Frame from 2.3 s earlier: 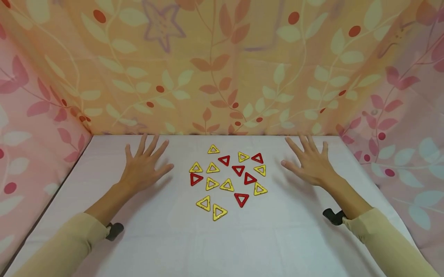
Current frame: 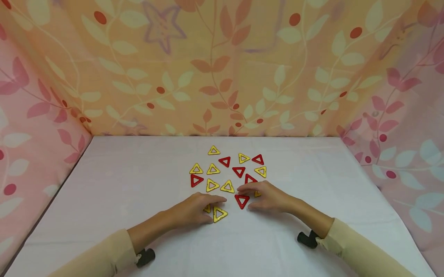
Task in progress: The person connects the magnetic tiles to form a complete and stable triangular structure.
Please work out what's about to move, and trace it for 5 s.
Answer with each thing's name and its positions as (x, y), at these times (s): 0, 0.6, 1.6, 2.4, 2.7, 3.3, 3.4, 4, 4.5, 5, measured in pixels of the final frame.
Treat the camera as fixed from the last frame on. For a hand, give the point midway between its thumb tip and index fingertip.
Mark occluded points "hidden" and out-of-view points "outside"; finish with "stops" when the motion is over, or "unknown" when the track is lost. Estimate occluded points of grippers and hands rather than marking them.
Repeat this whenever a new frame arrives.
yellow triangular magnetic tile: (219, 214) (221, 214) (225, 211) (228, 210) stops
red triangular magnetic tile: (242, 201) (242, 205) (241, 209) (239, 210) (239, 210) (239, 210) (239, 210) (239, 210) (237, 209) (235, 208)
left hand: (219, 212) (222, 212) (227, 209) (229, 207) (229, 208) (229, 207) stops
right hand: (241, 200) (240, 202) (238, 208) (235, 210) (237, 211) (238, 213) (238, 213) (238, 212) (235, 211) (232, 212)

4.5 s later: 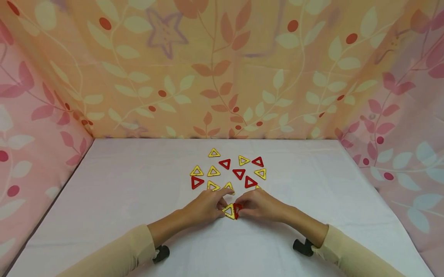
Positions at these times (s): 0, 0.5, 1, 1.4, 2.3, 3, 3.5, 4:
yellow triangular magnetic tile: (208, 209) (208, 209) (208, 209) (208, 209) (209, 205) (216, 204) stops
left hand: (230, 205) (229, 205) (226, 202) (210, 194) (209, 200) (215, 199) stops

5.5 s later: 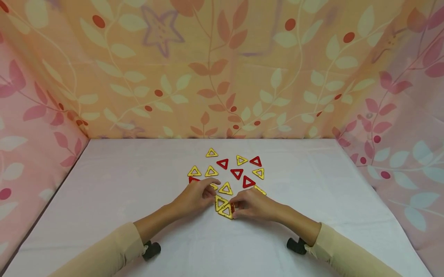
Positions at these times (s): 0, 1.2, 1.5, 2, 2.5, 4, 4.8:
yellow triangular magnetic tile: (220, 203) (226, 208) (228, 208) (229, 208) stops
left hand: (217, 194) (225, 201) (226, 202) (226, 205) (225, 210) (228, 210) (218, 189)

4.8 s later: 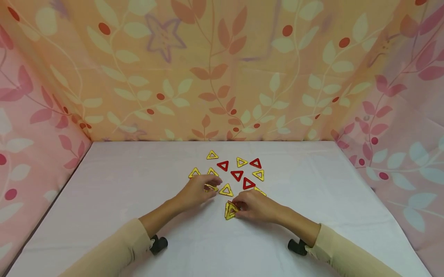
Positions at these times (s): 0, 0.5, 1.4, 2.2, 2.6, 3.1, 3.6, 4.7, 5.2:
yellow triangular magnetic tile: (210, 188) (211, 189) (210, 197) (216, 205) (218, 208) (220, 209) (220, 209) (225, 210) (227, 210)
left hand: (219, 190) (210, 183) (212, 194) (215, 202) (216, 204) (217, 206) (219, 206) (225, 204) (228, 205)

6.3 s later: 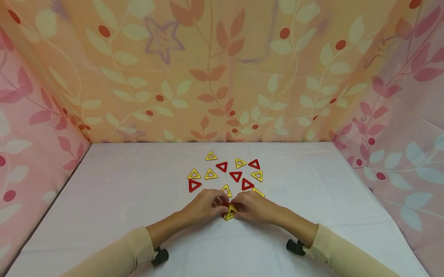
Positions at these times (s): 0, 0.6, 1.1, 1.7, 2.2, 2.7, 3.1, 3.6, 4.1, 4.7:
yellow triangular magnetic tile: (230, 213) (229, 214) (228, 218) (228, 227) stops
red triangular magnetic tile: (228, 207) (226, 208) (224, 213) (224, 223) stops
yellow triangular magnetic tile: (232, 212) (231, 211) (230, 217) (230, 225) stops
yellow triangular magnetic tile: (227, 212) (227, 212) (225, 217) (226, 226) stops
yellow triangular magnetic tile: (225, 190) (225, 190) (225, 190) (225, 190) (225, 190) (225, 190) (225, 190) (226, 192) (225, 196) (224, 199)
yellow triangular magnetic tile: (258, 192) (258, 192) (258, 192) (258, 192) (258, 192) (258, 192) (256, 195) (252, 196) (246, 198) (238, 199)
left hand: (229, 208) (227, 209) (224, 214) (224, 222) (221, 217) (213, 195) (220, 191) (226, 189) (225, 193) (224, 196)
right hand: (231, 213) (230, 213) (229, 216) (230, 225) (237, 215) (257, 194) (255, 196) (251, 198) (244, 199) (235, 201)

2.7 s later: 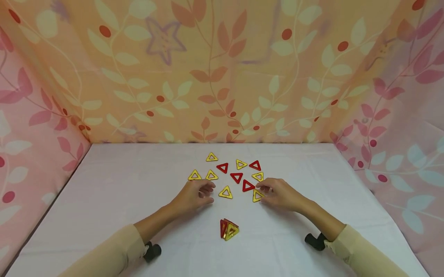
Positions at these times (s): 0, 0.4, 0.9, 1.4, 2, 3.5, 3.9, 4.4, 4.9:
yellow triangular magnetic tile: (225, 192) (225, 192) (227, 194) (226, 198) (225, 201) (222, 200) (225, 200) (227, 201) (228, 201)
yellow triangular magnetic tile: (257, 196) (257, 197) (253, 198) (247, 200) (239, 201) (231, 200) stops
left hand: (214, 196) (221, 192) (227, 191) (226, 194) (225, 197) (222, 195) (226, 195) (229, 195) (229, 194)
right hand: (258, 196) (256, 198) (252, 200) (245, 201) (236, 202) (230, 202) (230, 202) (231, 202) (246, 183)

